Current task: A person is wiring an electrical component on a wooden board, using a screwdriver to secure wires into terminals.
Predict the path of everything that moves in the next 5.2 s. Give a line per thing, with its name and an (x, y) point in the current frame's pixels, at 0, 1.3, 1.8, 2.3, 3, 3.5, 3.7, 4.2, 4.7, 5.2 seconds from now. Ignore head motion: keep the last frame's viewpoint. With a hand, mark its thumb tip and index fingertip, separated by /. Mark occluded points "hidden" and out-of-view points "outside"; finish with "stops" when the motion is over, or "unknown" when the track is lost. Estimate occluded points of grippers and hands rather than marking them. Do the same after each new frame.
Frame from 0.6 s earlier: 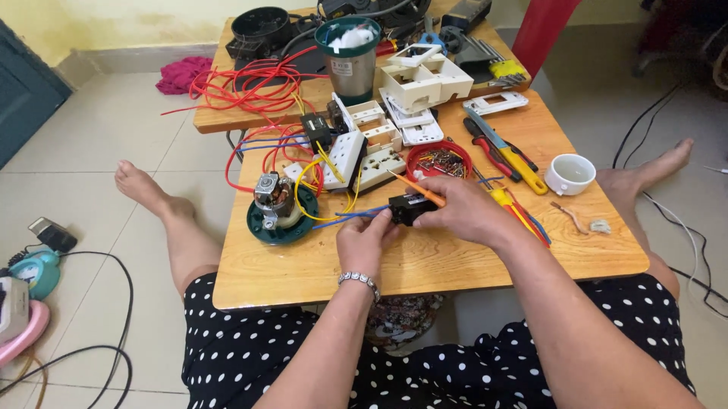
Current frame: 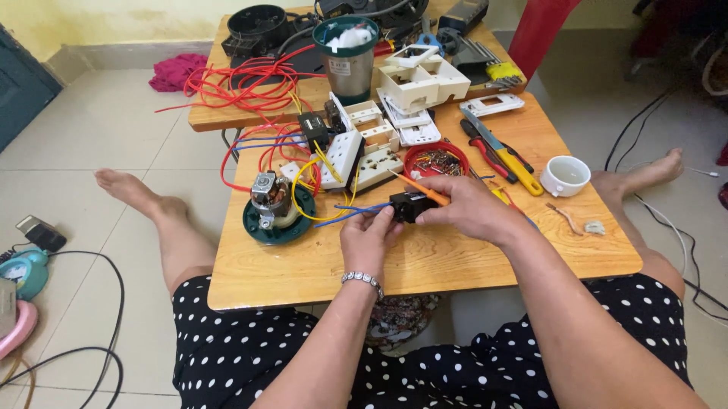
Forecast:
thin orange screwdriver: (423, 189) (428, 189) (430, 239) (426, 233) (426, 234) (428, 233) (435, 242) (432, 242) (428, 237) (430, 236)
right hand: (420, 226)/(412, 191) (417, 222)/(413, 183) (439, 259)/(434, 238) (440, 248)/(431, 238) (440, 247)/(428, 238) (443, 242)/(431, 239) (445, 237)/(435, 235) (435, 238)/(429, 247) (435, 239)/(431, 251) (438, 246)/(431, 244)

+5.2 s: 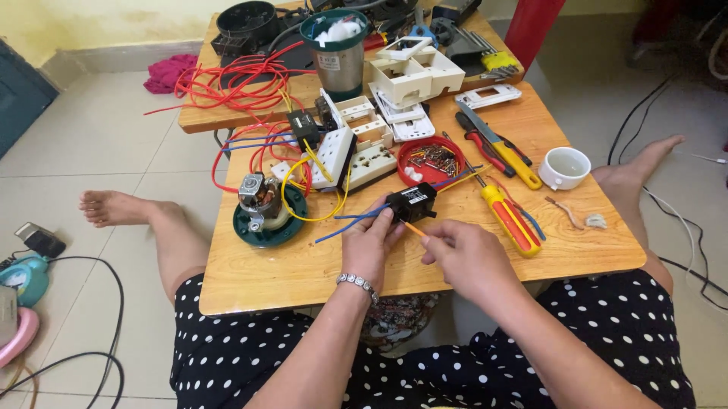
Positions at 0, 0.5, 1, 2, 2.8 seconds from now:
black circuit breaker with wires: (412, 202) (410, 202) (408, 204) (408, 203) (396, 198)
left hand: (390, 211)/(385, 197) (387, 210)/(384, 196) (386, 210)/(382, 197) (386, 212)/(383, 198) (368, 210)/(373, 207)

